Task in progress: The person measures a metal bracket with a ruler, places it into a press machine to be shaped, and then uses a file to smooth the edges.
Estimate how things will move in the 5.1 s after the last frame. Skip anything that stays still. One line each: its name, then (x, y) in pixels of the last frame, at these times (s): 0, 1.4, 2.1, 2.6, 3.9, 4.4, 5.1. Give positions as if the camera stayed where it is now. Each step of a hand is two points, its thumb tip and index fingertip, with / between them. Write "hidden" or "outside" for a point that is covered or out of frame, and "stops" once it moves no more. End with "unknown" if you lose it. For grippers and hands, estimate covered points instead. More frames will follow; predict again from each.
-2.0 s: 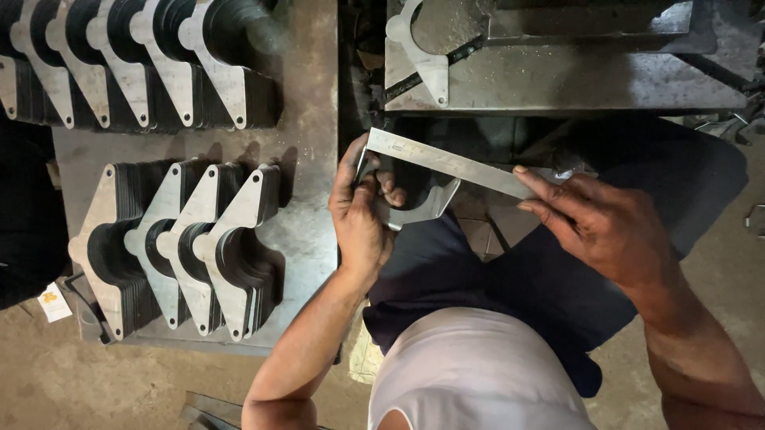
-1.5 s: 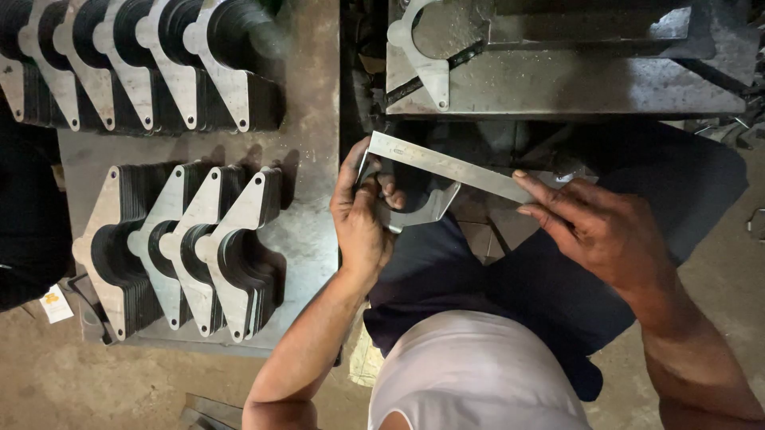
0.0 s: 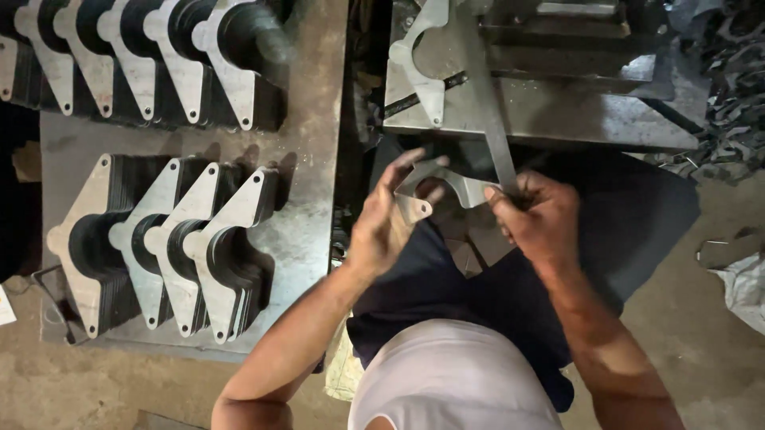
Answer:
bent metal bracket: (442, 174) (411, 207) (411, 205) (412, 204) (409, 204) (408, 202) (404, 200)
steel ruler: (489, 105) (457, 206) (456, 203) (455, 202) (450, 201) (450, 200) (443, 191)
left hand: (401, 189)/(436, 162) (347, 194)/(374, 157) (349, 192)/(376, 156) (349, 192)/(378, 156) (346, 192)/(372, 157) stops
right hand: (482, 198)/(495, 209) (529, 281)/(527, 240) (522, 275)/(523, 237) (520, 274)/(522, 234) (516, 272)/(517, 232) (518, 271)/(518, 231) (513, 253)/(512, 215)

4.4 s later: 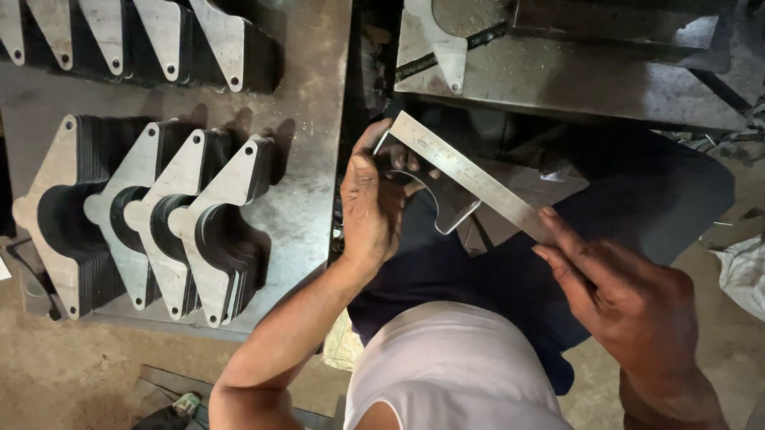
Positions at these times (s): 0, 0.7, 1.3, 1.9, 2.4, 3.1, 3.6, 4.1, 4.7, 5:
bent metal bracket: (427, 179) (423, 177) (423, 177) (420, 178) (391, 158) (392, 162) (396, 165) (402, 166) stops
steel ruler: (471, 178) (465, 168) (465, 168) (470, 161) (487, 95) (448, 160) stops
left hand: (357, 162)/(389, 122) (356, 161)/(384, 121) (355, 161)/(381, 120) (348, 161)/(370, 119) (326, 148)/(356, 108) (314, 154)/(337, 107) (322, 156)/(346, 110) (330, 156)/(355, 111) stops
right hand: (541, 259)/(547, 218) (539, 241)/(543, 200) (535, 241)/(541, 197) (553, 238)/(555, 202) (527, 188)/(540, 147) (521, 229)/(528, 187) (517, 230)/(523, 188) (516, 231)/(523, 187) (520, 226)/(527, 178) (525, 226)/(528, 177)

